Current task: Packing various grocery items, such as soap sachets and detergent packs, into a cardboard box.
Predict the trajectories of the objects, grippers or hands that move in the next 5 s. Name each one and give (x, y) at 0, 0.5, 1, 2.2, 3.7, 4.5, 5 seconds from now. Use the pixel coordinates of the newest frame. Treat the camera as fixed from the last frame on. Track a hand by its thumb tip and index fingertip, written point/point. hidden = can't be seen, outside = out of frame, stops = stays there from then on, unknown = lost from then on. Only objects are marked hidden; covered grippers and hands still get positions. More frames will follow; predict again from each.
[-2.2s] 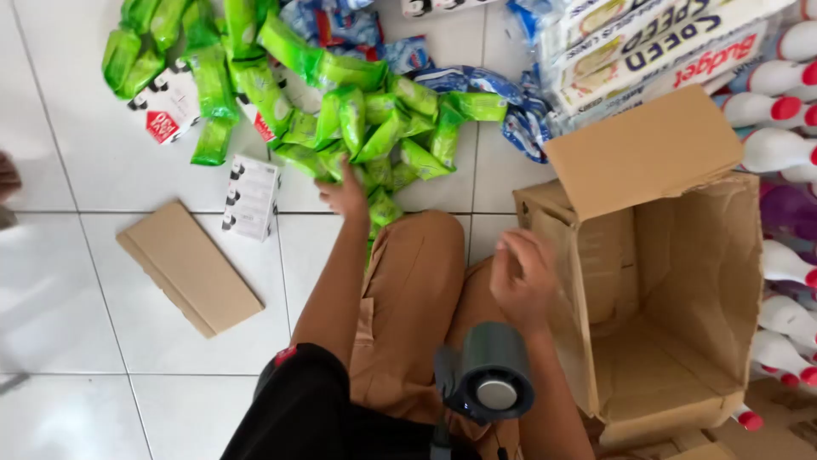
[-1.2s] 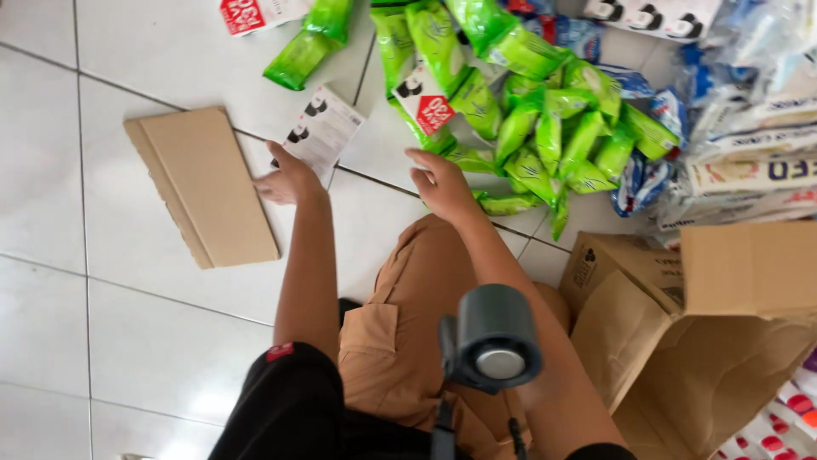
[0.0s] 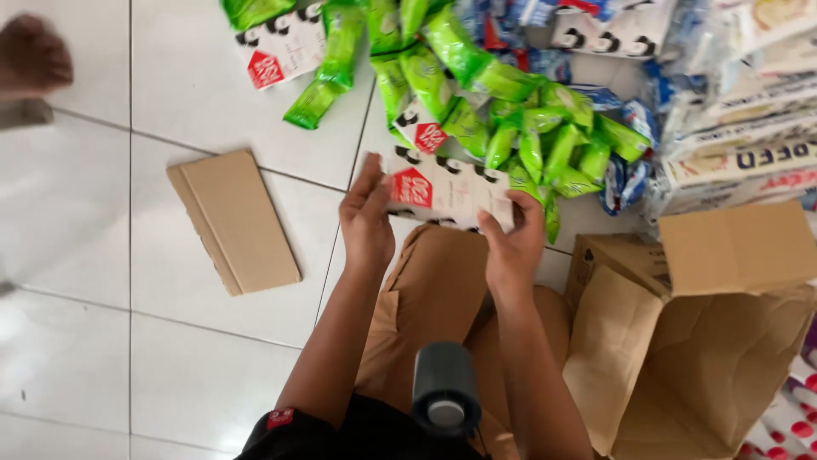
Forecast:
white Kojie San soap multipack: (447, 192) (647, 377) (679, 359) (717, 320) hidden hidden (751, 406)
white Kojie San soap multipack: (421, 128) (421, 128) (421, 128) (421, 128) (426, 172) (443, 212) (693, 406)
left hand: (381, 184)/(376, 160) (720, 416)/(741, 380) (752, 376)/(758, 360) (794, 391)/(790, 373) (415, 182)/(393, 176) (398, 202)/(393, 193) (654, 381)/(658, 347)
right hand: (482, 215)/(507, 196) outside (724, 419)/(742, 421) (732, 381)/(751, 383) (459, 190)/(462, 167) (476, 222)/(484, 201) (657, 424)/(669, 406)

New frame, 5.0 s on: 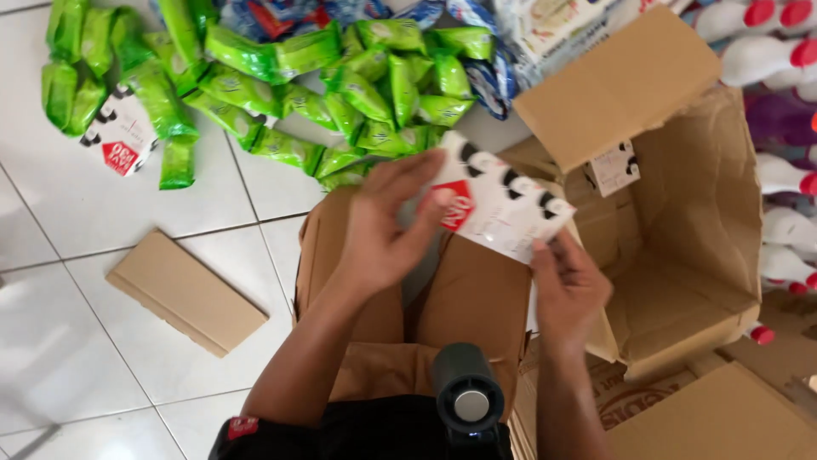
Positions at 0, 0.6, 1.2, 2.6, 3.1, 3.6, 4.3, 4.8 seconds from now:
white Kojie San soap multipack: (498, 202) (666, 215) (648, 201) hidden (626, 164) stops
left hand: (446, 200)/(438, 162) (661, 203)/(659, 169) (648, 187)/(643, 184) (537, 108)/(531, 128) (262, 59)/(263, 64) (371, 102)/(371, 105) (384, 86)/(371, 87) (402, 86)/(372, 94)
right hand: (537, 246)/(545, 220) (675, 247)/(670, 247) (654, 230)/(654, 226) (594, 159)/(591, 137) (346, 106)/(340, 92) (384, 120)/(381, 93) (397, 104)/(400, 80) (396, 119)/(403, 75)

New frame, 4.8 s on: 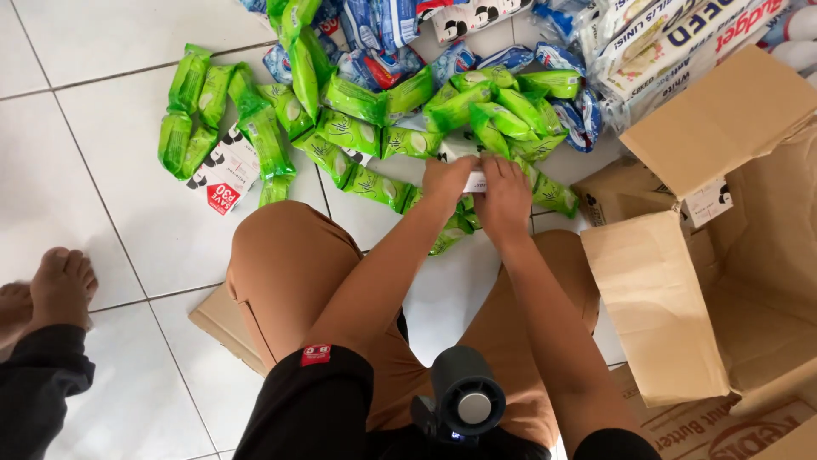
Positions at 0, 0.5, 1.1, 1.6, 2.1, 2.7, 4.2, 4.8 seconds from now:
white Kojie San soap multipack: (467, 169) (485, 195) (491, 212) (627, 284) (778, 315) (704, 242) (745, 211) (745, 211)
left hand: (478, 157)/(446, 163) (441, 163)/(453, 184) (454, 175)/(455, 196) (649, 256)/(631, 239) outside/(799, 294) (707, 235)/(710, 210) (391, 60)/(386, 71) (192, 230)/(198, 230)
right hand: (478, 189)/(487, 152) (507, 209)/(517, 200) (542, 233)/(557, 218) (690, 343)/(702, 322) (811, 362)/(809, 356) (708, 281)/(727, 273) (554, 154)/(550, 144) (287, 166)/(280, 159)

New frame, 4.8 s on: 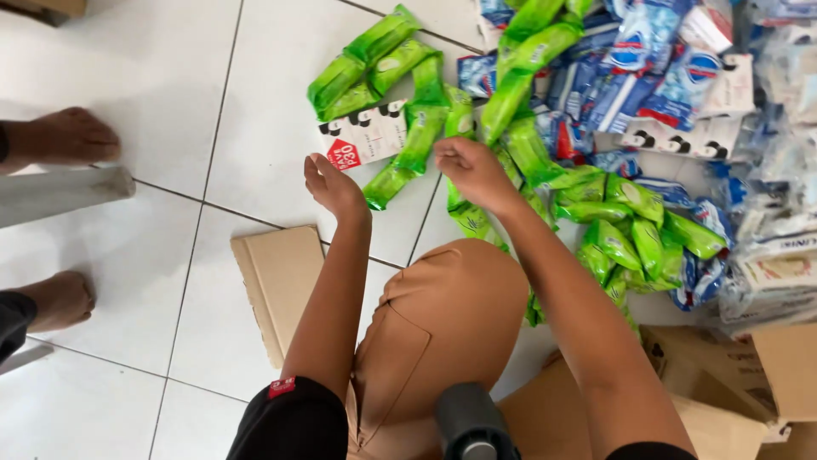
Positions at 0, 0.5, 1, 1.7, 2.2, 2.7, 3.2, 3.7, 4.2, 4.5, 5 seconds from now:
white Kojie San soap multipack: (365, 135) (366, 153) (393, 161) (636, 227) (782, 420) outside (771, 456) outside (796, 459) stops
left hand: (314, 157)/(311, 156) (320, 154)/(332, 154) (355, 148)/(345, 149) (635, 192)/(622, 188) outside outside (771, 439)/(795, 429) outside (808, 282)/(781, 257) (544, 113)/(537, 109) (503, 158)/(510, 154)
right hand: (440, 161)/(436, 149) (400, 169)/(412, 143) (437, 173)/(439, 168) (675, 299)/(688, 283) outside outside outside outside outside (661, 237)/(662, 230) (512, 212)/(508, 196)

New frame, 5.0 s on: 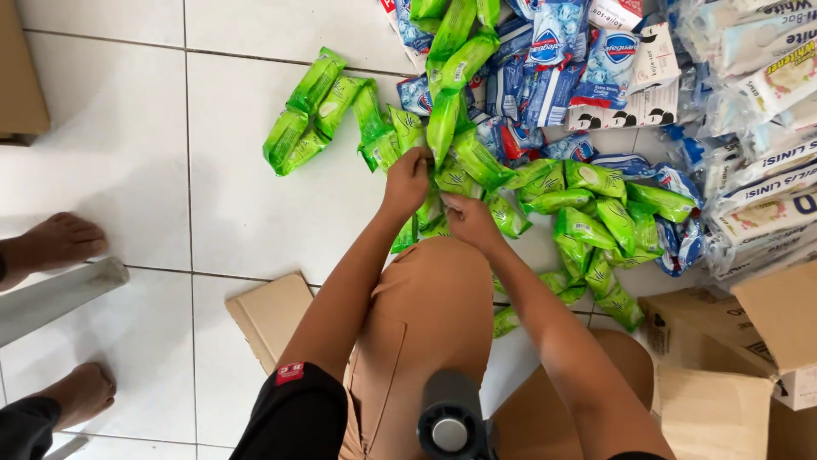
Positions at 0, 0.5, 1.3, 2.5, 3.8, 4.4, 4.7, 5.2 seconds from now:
white Kojie San soap multipack: hidden (464, 184) (494, 222) (804, 452) (792, 441) (776, 432) stops
left hand: (423, 159)/(430, 153) (439, 152)/(443, 127) (486, 200)/(449, 193) (788, 410)/(796, 376) (768, 397)/(779, 381) outside (656, 170)/(656, 165) (536, 162)/(534, 146)
right hand: (447, 209)/(440, 195) (484, 207)/(489, 195) (497, 248)/(516, 226) outside outside outside (741, 328)/(752, 316) (566, 181)/(572, 172)

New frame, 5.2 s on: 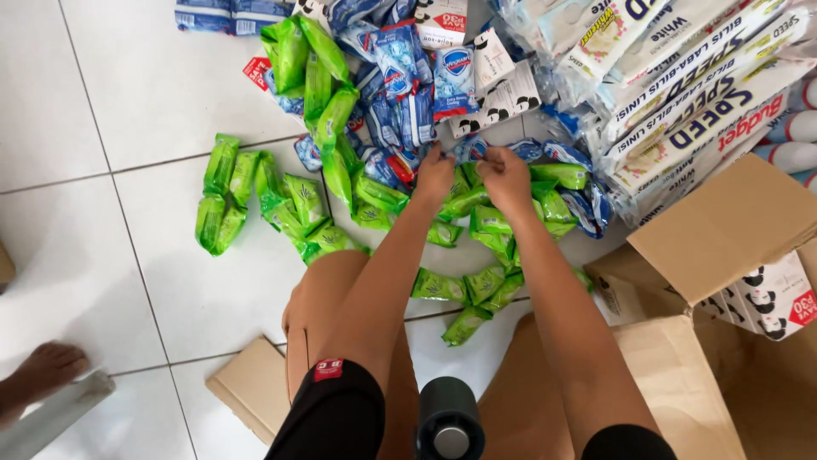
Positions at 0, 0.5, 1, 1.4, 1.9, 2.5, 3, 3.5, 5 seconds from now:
white Kojie San soap multipack: (498, 102) (485, 115) (480, 133) (491, 184) (517, 262) (529, 295) (682, 396) (780, 424) (777, 355)
left hand: (450, 155)/(445, 141) (453, 140)/(442, 131) (457, 142)/(433, 136) (462, 180)/(441, 180) (483, 234)/(483, 236) (493, 268)/(499, 259) (650, 352)/(629, 348) (736, 420)/(780, 379) (489, 172)/(470, 150)
right hand: (480, 165)/(483, 153) (505, 135)/(524, 112) (504, 134)/(520, 131) (517, 179)/(534, 162) (567, 252)/(565, 258) (576, 311)/(578, 294) (715, 436)/(723, 413) (750, 448)/(801, 442) (509, 182)/(510, 170)

